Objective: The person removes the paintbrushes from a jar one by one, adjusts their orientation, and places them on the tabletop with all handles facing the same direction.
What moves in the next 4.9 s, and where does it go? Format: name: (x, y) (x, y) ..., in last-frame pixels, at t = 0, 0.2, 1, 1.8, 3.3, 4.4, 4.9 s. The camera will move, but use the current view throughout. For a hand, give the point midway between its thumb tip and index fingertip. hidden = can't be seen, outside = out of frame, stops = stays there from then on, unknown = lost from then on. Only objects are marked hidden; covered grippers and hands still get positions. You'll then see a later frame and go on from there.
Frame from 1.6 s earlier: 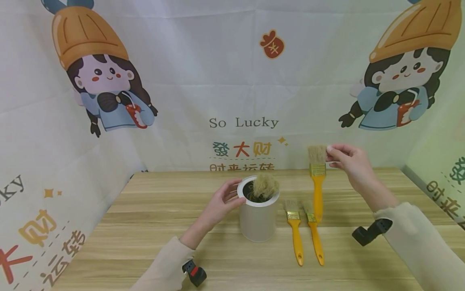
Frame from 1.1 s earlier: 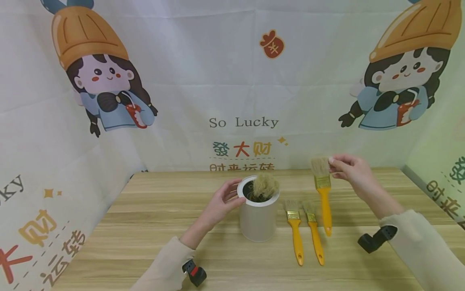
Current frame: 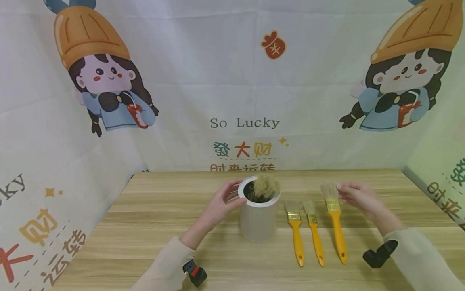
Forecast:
right hand: (323, 184) (322, 188) (322, 198) (326, 194) (284, 185) (267, 183) (267, 181)

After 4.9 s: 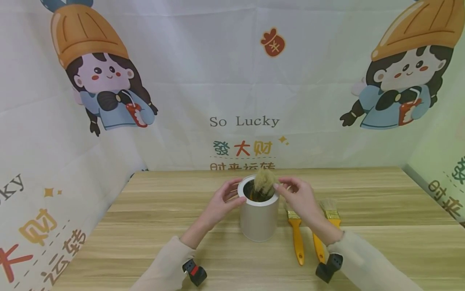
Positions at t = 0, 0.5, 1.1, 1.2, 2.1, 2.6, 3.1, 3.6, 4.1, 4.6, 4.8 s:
narrow yellow-handled paintbrush: hidden (268, 193) (270, 191) (271, 190) (281, 179) (293, 167) (305, 162) (316, 161) (326, 166) (336, 169) (339, 173)
right hand: (267, 180) (268, 180) (273, 172) (275, 170) (294, 152) (307, 144) (322, 139) (332, 139) (339, 142) (344, 145) (345, 146)

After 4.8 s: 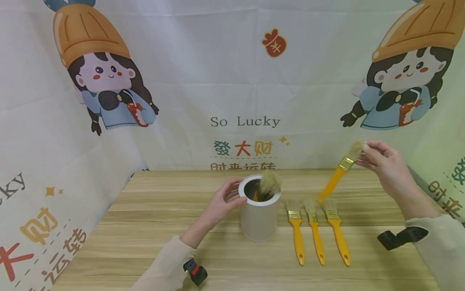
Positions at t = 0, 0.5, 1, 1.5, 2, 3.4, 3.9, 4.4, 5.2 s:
narrow yellow-handled paintbrush: (339, 173) hidden hidden hidden (360, 220) hidden hidden (358, 234) (358, 234)
right hand: (345, 146) (345, 153) (344, 163) (342, 177) (340, 185) unknown

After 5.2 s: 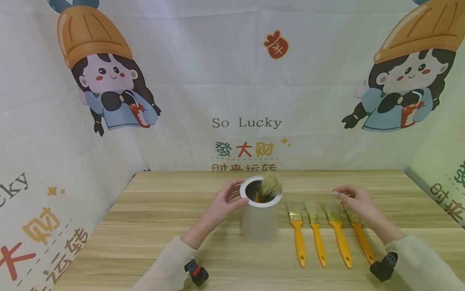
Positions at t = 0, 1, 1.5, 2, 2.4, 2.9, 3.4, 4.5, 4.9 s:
wide yellow-handled paintbrush: (263, 196) (263, 196) (263, 196) (263, 196) (263, 196) (263, 196) (264, 195) (277, 184) (283, 177)
right hand: (321, 188) (298, 195) (288, 193) (277, 184) (272, 181) (271, 181) (273, 181) (289, 166) (300, 158)

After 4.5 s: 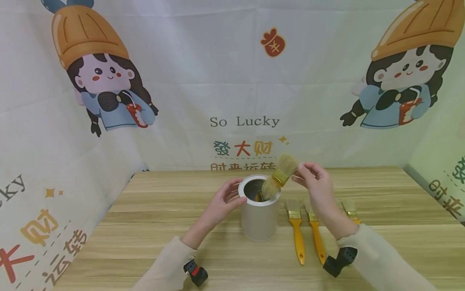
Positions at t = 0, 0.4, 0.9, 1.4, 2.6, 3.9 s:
wide yellow-handled paintbrush: (275, 183) (281, 176) (297, 163) (310, 157) (331, 171) (351, 197)
right hand: (287, 165) (298, 157) (317, 147) (331, 143) (344, 149) (344, 163)

